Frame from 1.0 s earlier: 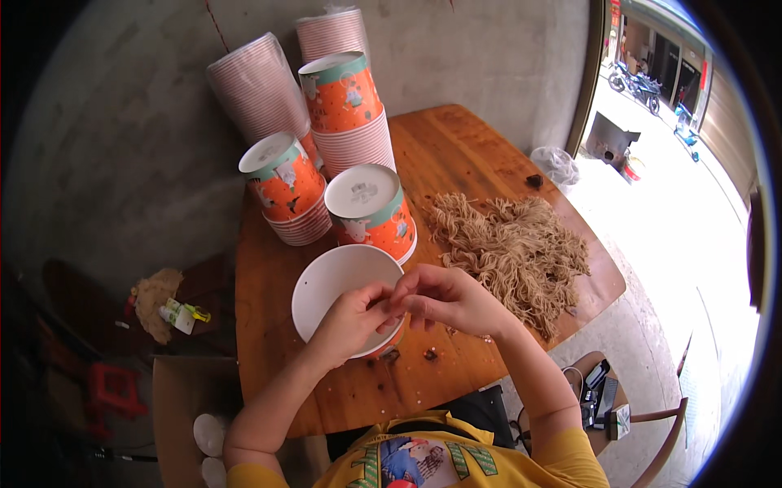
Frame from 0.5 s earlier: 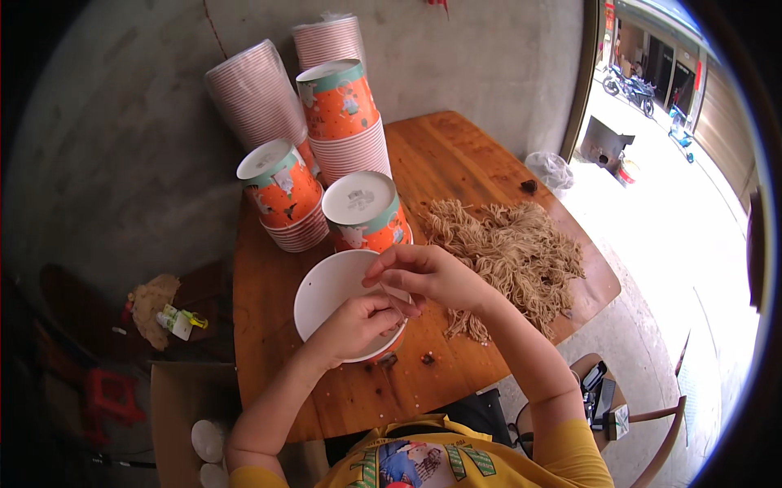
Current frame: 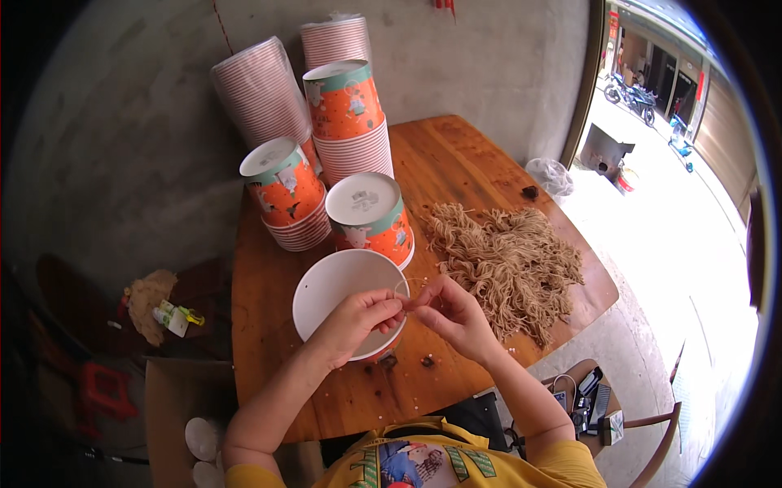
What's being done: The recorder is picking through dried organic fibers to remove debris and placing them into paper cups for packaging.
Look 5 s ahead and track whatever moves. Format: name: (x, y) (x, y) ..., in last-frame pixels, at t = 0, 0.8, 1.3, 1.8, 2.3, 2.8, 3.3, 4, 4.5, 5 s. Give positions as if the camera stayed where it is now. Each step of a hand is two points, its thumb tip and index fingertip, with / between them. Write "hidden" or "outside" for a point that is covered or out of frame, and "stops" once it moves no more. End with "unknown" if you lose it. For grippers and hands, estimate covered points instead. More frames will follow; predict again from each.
piece of tan twine: (404, 296) (408, 294) (403, 313) (406, 313) (411, 306) (407, 309) (407, 314) (418, 315) stops
left hand: (396, 300)/(412, 305) (397, 295)/(412, 301) (399, 301)/(403, 296) (402, 310)/(398, 294) (403, 315)/(402, 284) (400, 314)/(404, 298) (401, 312)/(397, 306) (411, 318)/(404, 301) (412, 317)/(408, 299) (404, 314)/(406, 300)
right hand: (419, 311)/(421, 306) (416, 300)/(417, 299) (404, 322)/(417, 320) (422, 304)/(433, 278) (414, 313)/(419, 304) (413, 316)/(419, 309) (411, 320)/(419, 314) (422, 317)/(421, 316) stops

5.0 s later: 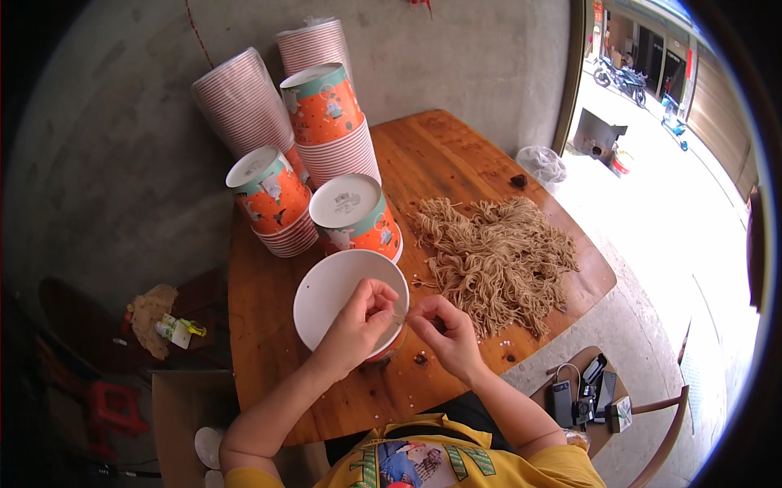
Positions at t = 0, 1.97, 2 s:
orange paper bucket with white interior: (351, 305) (369, 299) (369, 300)
piece of tan twine: (402, 316) (356, 320) (356, 319)
left hand: (390, 313)/(391, 298) (351, 340)/(345, 339) (350, 341)/(343, 340)
right hand: (412, 319)/(412, 313) (361, 302)/(369, 293) (361, 301)/(371, 292)

